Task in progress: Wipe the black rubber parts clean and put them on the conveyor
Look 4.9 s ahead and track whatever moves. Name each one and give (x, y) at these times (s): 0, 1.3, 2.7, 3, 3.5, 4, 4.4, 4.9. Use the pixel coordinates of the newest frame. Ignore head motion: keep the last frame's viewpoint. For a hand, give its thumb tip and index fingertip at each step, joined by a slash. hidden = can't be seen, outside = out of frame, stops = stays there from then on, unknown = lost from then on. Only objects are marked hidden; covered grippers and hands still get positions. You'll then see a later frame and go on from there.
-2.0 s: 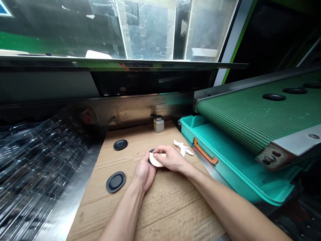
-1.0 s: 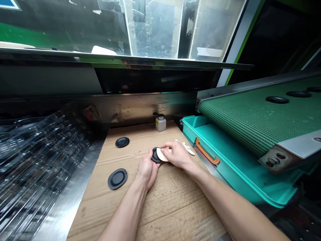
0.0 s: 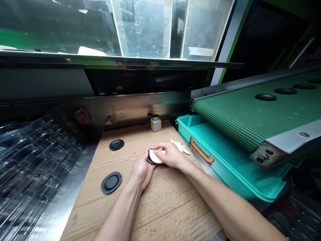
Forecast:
white round wiping pad: (155, 157) (160, 147) (161, 147) (161, 145) (161, 146) (161, 150) stops
black round rubber part: (151, 157) (147, 156) (150, 157) (159, 158) (161, 162) (152, 168) (136, 177) (113, 181)
left hand: (148, 150)/(155, 148) (140, 152)/(147, 148) (145, 151)/(153, 148) (169, 163)/(154, 144) (171, 166)/(154, 143) (156, 161)/(151, 162) (142, 185)/(138, 165) (119, 186)/(115, 164)
right hand: (157, 152)/(155, 152) (163, 143)/(162, 141) (162, 146)/(162, 144) stops

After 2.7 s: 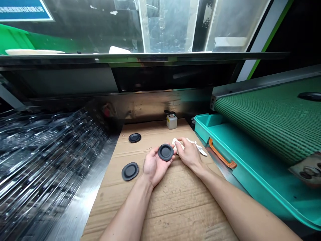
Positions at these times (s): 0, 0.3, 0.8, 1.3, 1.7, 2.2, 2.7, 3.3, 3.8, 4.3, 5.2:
white round wiping pad: (176, 144) (176, 142) (176, 143) (176, 147) (176, 147) (176, 146) (176, 146) (175, 146) (173, 142) (172, 142) (169, 144)
black round rubber part: (166, 152) (175, 154) (177, 158) (168, 163) (153, 169) (130, 169) (129, 170) (126, 176) hidden hidden (127, 177)
black round rubber part: (311, 96) (311, 96) (311, 96) (311, 96) (311, 96) (311, 96) (311, 96) (311, 96) (311, 96) (316, 87) (158, 151)
left hand: (161, 146)/(169, 144) (185, 161)/(171, 140) (187, 164)/(172, 140) (171, 158)/(166, 157) (157, 177)/(154, 158) (137, 175)/(133, 155) (132, 178)/(140, 156) (128, 185)/(135, 160) (253, 105)/(236, 100) (320, 87)/(310, 77) (156, 144)/(159, 143)

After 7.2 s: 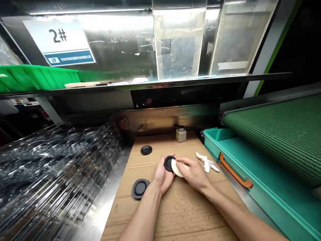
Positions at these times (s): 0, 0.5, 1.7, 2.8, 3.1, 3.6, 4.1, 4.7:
white round wiping pad: (177, 168) (179, 164) (173, 165) (178, 168) (185, 172) (177, 166) (178, 160) (184, 157)
black round rubber part: (170, 163) (175, 166) (172, 168) (174, 164) (177, 165) (174, 165) (174, 164) (179, 165)
left hand: (166, 155)/(174, 154) (169, 156)/(178, 158) (171, 157)/(179, 157) (171, 157)/(177, 156) (173, 157)/(178, 157) (171, 157)/(177, 155) (170, 158)/(177, 156) (177, 158)/(178, 154)
right hand: (178, 163)/(175, 160) (180, 163)/(177, 159) (177, 160)/(176, 153) (179, 162)/(175, 161) (184, 166)/(181, 167) (180, 160)/(175, 157) (181, 158)/(179, 154) (186, 157)/(184, 154)

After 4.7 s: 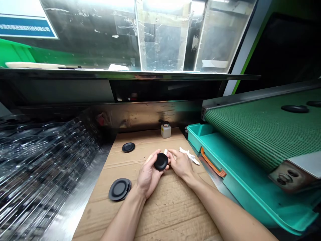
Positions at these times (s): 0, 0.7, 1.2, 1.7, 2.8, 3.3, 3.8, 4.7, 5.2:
black round rubber part: (160, 161) (167, 165) (162, 169) (165, 178) (162, 173) (126, 146) (130, 146) hidden hidden
left hand: (158, 155)/(160, 150) (175, 169)/(167, 150) (171, 168)/(167, 168) (172, 197)/(162, 170) (169, 181)/(164, 164) (127, 151)/(127, 135) (131, 151)/(130, 137) (152, 140)/(150, 132) (290, 102)/(277, 98)

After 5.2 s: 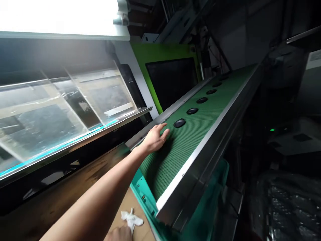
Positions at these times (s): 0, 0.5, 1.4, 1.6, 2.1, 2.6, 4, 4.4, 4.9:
black round rubber part: (180, 123) (154, 134) outside outside outside outside outside outside outside
left hand: (168, 131)/(166, 125) (158, 132)/(153, 133) outside outside outside outside outside stops

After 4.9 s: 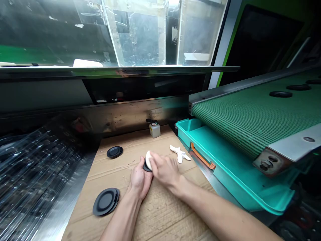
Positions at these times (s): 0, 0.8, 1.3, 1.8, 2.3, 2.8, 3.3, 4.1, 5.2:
white round wiping pad: (149, 160) (153, 158) (163, 148) (159, 152) (160, 151) (167, 141) (164, 148) (159, 158) (158, 157)
black round rubber part: (147, 165) (148, 161) (148, 162) (156, 161) (160, 166) (159, 166) (160, 167) (156, 183) (111, 202)
left hand: (145, 156)/(153, 153) (143, 156)/(149, 150) (142, 156)/(150, 152) (159, 162)/(147, 148) (171, 172)/(153, 149) (168, 170)/(152, 149) (166, 170)/(160, 157) (159, 189)/(158, 171) (114, 214)/(120, 178)
right hand: (153, 156)/(153, 149) (153, 158)/(152, 151) (165, 146)/(164, 142) (161, 151)/(160, 147) (162, 152)/(160, 148) (171, 141)/(171, 135) unknown

